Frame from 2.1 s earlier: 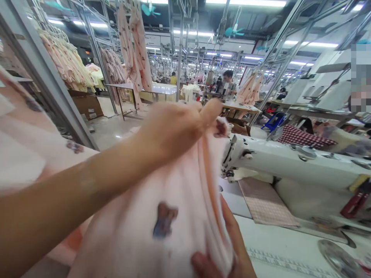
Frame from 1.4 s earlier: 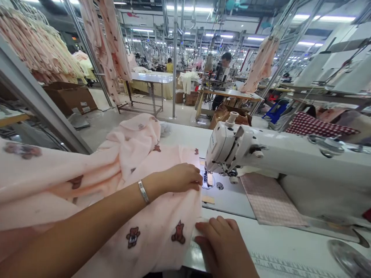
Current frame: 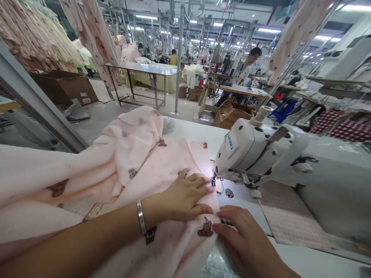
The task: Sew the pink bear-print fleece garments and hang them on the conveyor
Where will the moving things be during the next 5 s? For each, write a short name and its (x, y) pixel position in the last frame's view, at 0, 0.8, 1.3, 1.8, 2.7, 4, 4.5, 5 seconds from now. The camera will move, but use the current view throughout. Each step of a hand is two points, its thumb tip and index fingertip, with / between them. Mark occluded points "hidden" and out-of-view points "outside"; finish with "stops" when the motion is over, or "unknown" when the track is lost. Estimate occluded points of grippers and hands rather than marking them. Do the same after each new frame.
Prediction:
pink bear-print fleece garment: (154, 185) (175, 164) (166, 178) (155, 195) (140, 196) (148, 197) (152, 182) (162, 203)
left hand: (215, 212)/(215, 191) (211, 180)/(206, 186) unknown
right hand: (225, 230)/(214, 227) (218, 207)/(215, 199) unknown

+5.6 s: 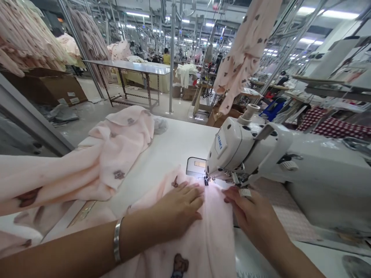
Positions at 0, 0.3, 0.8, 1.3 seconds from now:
pink bear-print fleece garment: (168, 239) (167, 244) (171, 233) (175, 220)
left hand: (202, 210)/(207, 197) (199, 214)/(206, 199) (204, 198)/(203, 175) (204, 193)/(203, 172)
right hand: (230, 199)/(222, 193) (212, 225)/(211, 200) (214, 206)/(213, 184) (220, 192)/(218, 183)

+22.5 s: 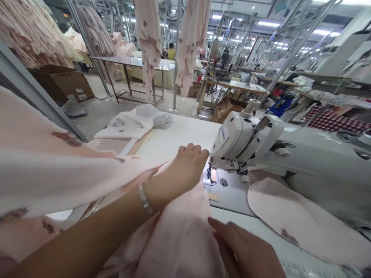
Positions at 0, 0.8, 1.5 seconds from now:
pink bear-print fleece garment: (162, 216) (151, 198) (155, 187)
left hand: (192, 168)/(203, 164) (206, 221)/(206, 210) (211, 203)/(210, 183)
right hand: (220, 237)/(208, 221) (211, 255)/(201, 250) (226, 178)/(226, 180)

